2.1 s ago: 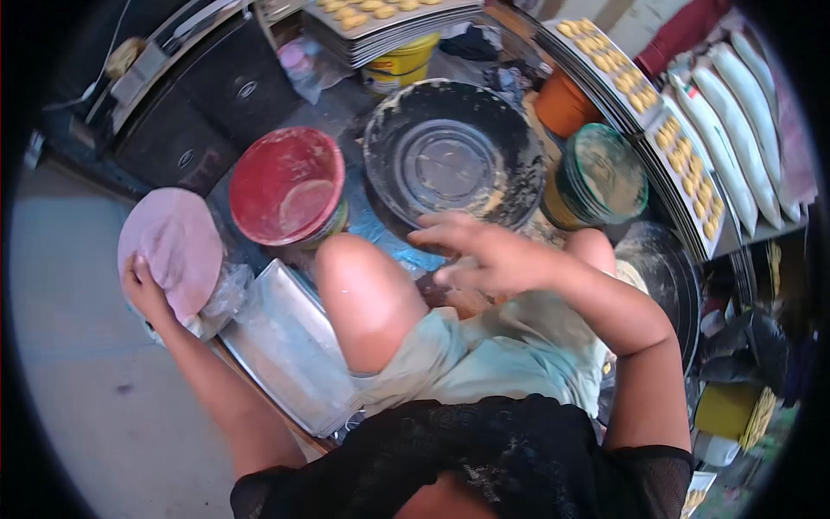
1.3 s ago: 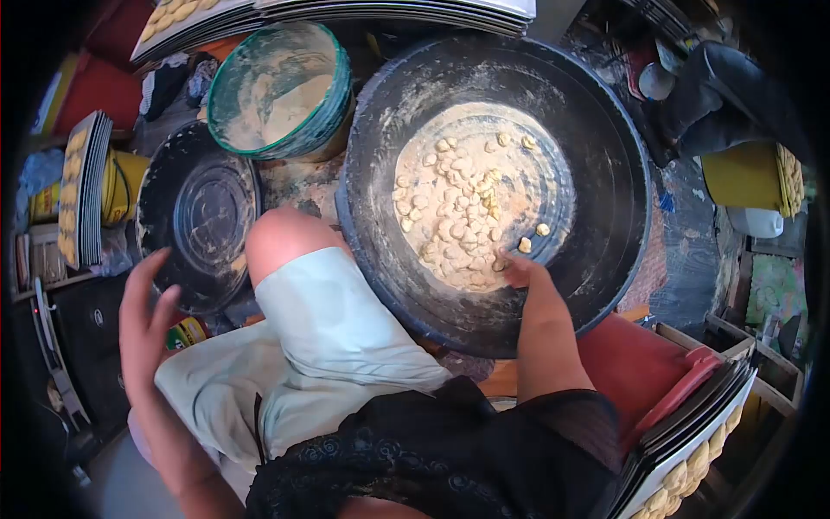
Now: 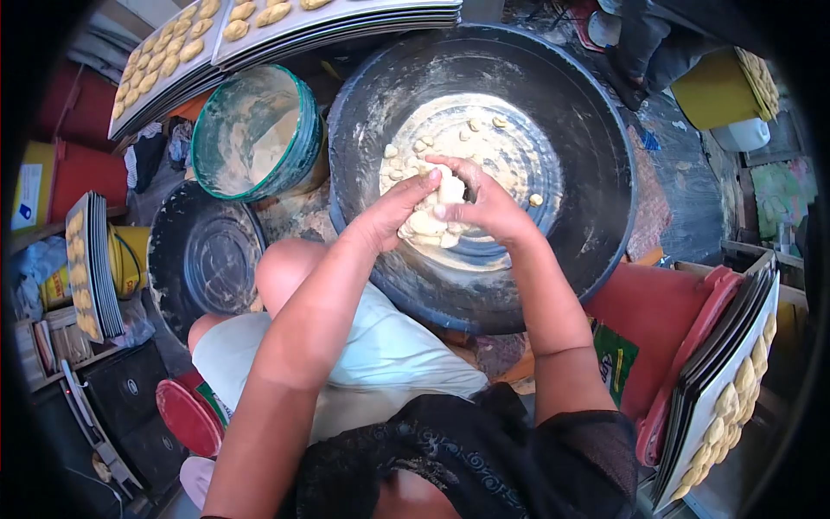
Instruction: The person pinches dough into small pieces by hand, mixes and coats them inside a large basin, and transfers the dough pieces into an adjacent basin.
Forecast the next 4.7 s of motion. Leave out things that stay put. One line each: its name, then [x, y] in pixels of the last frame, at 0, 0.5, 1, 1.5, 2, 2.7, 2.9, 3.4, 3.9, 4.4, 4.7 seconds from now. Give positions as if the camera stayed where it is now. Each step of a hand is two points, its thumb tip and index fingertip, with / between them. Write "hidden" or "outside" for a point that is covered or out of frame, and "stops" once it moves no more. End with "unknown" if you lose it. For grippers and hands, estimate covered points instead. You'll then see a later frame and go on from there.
pale yellow dough pieces: [433, 208] [461, 215] [430, 235] [435, 244] [439, 247] [432, 247] [436, 245] [443, 261] [435, 237] [436, 233] [426, 221]
left hand: [440, 174]/[452, 182] [478, 225]/[474, 198] [445, 238]/[452, 212] [455, 239]/[455, 212] [449, 238]/[459, 211] [439, 236]/[454, 210] [441, 236]/[451, 209] [457, 257]/[465, 231] [443, 237]/[448, 207] [439, 227]/[440, 202] [422, 219]/[427, 191]
right hand: [437, 210]/[432, 162] [524, 187]/[520, 164] [473, 251]/[470, 208] [493, 240]/[496, 189] [472, 242]/[470, 227] [477, 245]/[474, 225] [456, 263]/[454, 230] [516, 222]/[507, 218] [507, 239]/[508, 223] [492, 250]/[495, 237] [541, 219]/[545, 217]

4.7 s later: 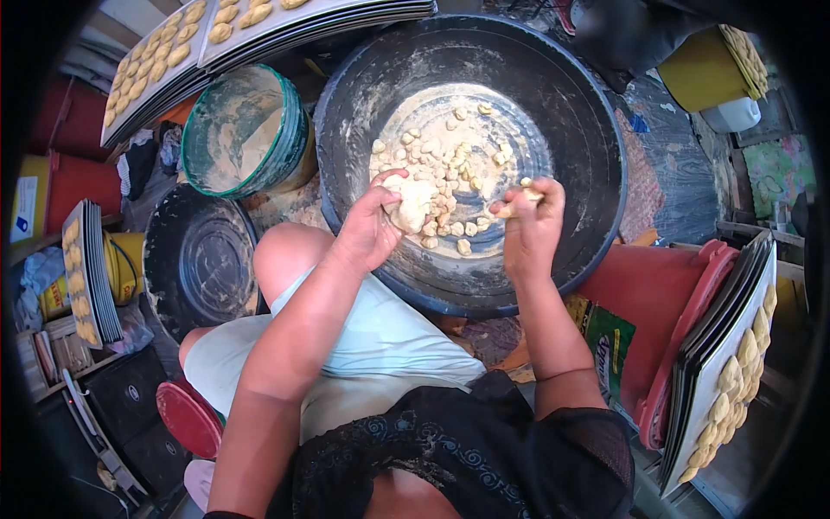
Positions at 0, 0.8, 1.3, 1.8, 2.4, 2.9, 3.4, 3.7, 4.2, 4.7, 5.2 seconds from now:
pale yellow dough pieces: [410, 205] [421, 212] [423, 215] [417, 202] [423, 207] [434, 191] [393, 158] [399, 157] [418, 169] [411, 169] [413, 157]
left hand: [404, 200]/[408, 174] [435, 213]/[429, 194] [437, 210]/[436, 190] [421, 198]/[429, 183] [419, 215]/[430, 204] [400, 193]/[391, 178] [375, 163]/[368, 159] [366, 154]/[362, 150] [373, 155]/[365, 151] [382, 166]/[372, 161] [412, 167]/[414, 164]
right hand: [521, 193]/[526, 191] [460, 211]/[461, 180] [441, 236]/[436, 213] [454, 211]/[457, 194] [469, 182]/[469, 175] [457, 216]/[472, 230] [379, 158]/[375, 149] [389, 143]/[400, 117] [456, 206]/[460, 181] [424, 212]/[426, 192] [419, 183]/[419, 151]

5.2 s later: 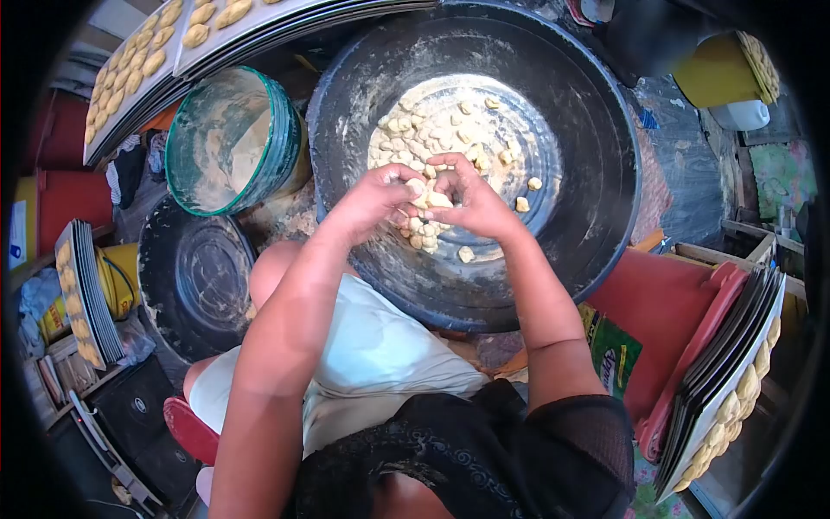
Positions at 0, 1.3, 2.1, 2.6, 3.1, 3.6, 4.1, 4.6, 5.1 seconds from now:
pale yellow dough pieces: [427, 193] [437, 208] [438, 214] [418, 193] [410, 224] [408, 230] [431, 294] [439, 325] [442, 325]
left hand: [421, 189]/[422, 182] [426, 218]/[421, 216] [409, 180]/[396, 173] [407, 163]/[426, 148] [410, 170]/[436, 168] [403, 174]/[432, 172] [419, 235]/[440, 211] [427, 257]/[453, 254] [432, 257]/[444, 250]
right hand: [430, 208]/[428, 169] [444, 233]/[445, 219] [448, 204]/[444, 193] [461, 165]/[466, 123] [459, 178]/[455, 147] [477, 180]/[478, 154] [442, 253]/[431, 224] [456, 267]/[456, 246] [436, 284]/[429, 265]

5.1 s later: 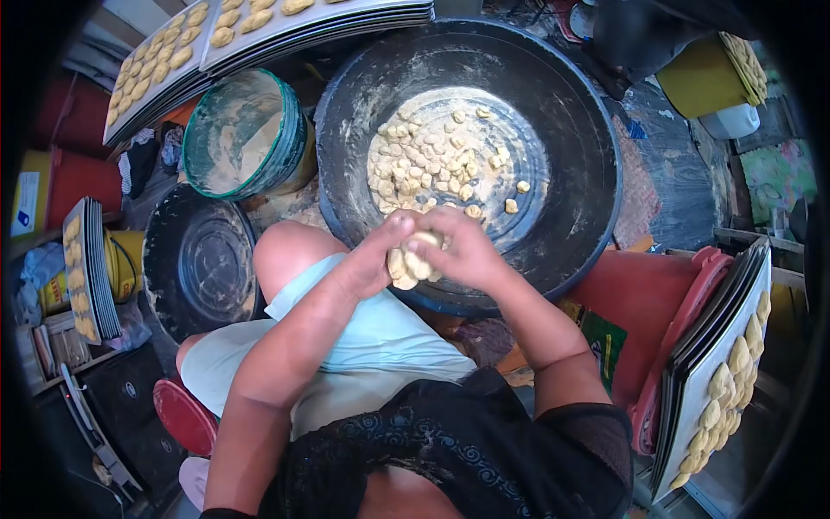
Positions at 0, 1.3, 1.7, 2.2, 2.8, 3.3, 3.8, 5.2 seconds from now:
pale yellow dough pieces: [414, 259] [414, 238] [410, 229] [412, 237] [411, 236] [398, 227] [398, 237] [416, 211]
left hand: [413, 221]/[425, 221] [416, 246]/[422, 207] [413, 237]/[415, 198] [410, 246]/[420, 208] [406, 247]/[420, 213] [406, 228]/[406, 198] [401, 233]/[408, 197] [397, 225]/[422, 179]
right hand: [415, 244]/[410, 230] [441, 215]/[436, 203] [456, 215]/[457, 195] [431, 246]/[430, 201] [440, 226]/[430, 205] [471, 196]/[471, 173] [434, 235]/[429, 209] [463, 176]/[450, 173]

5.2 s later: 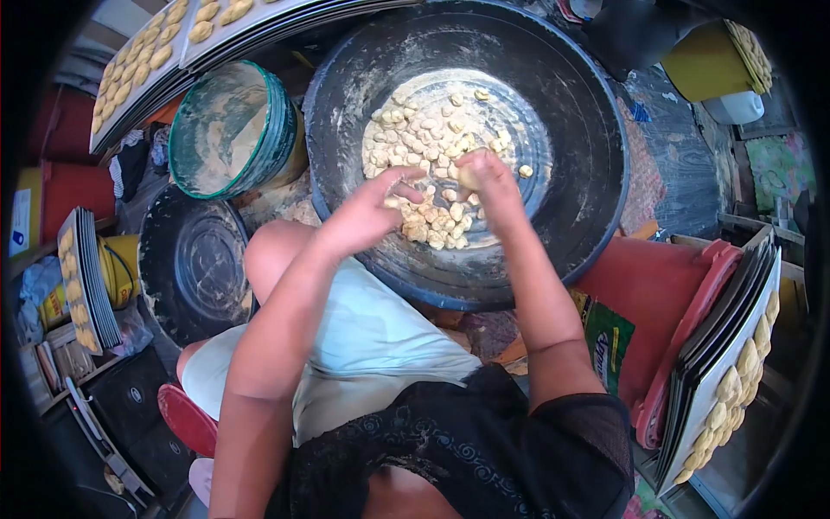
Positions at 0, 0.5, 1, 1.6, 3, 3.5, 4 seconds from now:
pale yellow dough pieces: [415, 205] [406, 197] [399, 165] [388, 265] [399, 191] [414, 157] [415, 205]
left hand: [395, 221]/[420, 170] [377, 181]/[375, 159] [387, 193]/[390, 151] [324, 225]/[331, 183] [411, 150]/[399, 157] [429, 135]/[435, 134] [410, 187]/[409, 185]
right hand: [465, 166]/[451, 162] [406, 203]/[406, 190] [400, 173]/[403, 140] [459, 167]/[469, 150] [416, 167]/[404, 173] [517, 187]/[529, 193] [473, 194]/[480, 207]

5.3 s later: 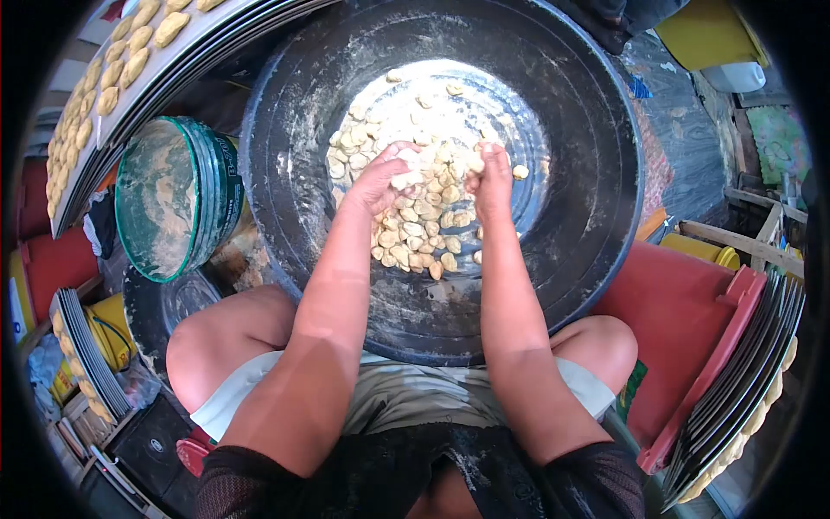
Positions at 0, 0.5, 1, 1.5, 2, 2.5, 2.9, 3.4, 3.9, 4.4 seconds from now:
pale yellow dough pieces: [410, 173] [407, 189] [406, 179] [385, 204] [387, 204] [442, 163] [484, 185] [508, 190] [485, 203] [479, 214]
left hand: [408, 166]/[417, 148] [410, 179]/[425, 159] [405, 156]/[412, 157] [378, 175]/[383, 174] [382, 165]/[377, 162] [423, 153]/[433, 136] [472, 177]/[483, 156] [476, 173]/[486, 160] [491, 188]/[497, 163] [472, 168]/[491, 172]
right hand: [468, 156]/[467, 146] [420, 197]/[410, 163] [419, 173]/[419, 157] [409, 201]/[412, 192] [389, 174]/[396, 168] [466, 170]/[467, 156] [501, 211]/[502, 166] [573, 186]/[577, 166] [556, 195]/[541, 183] [501, 231]/[502, 196]

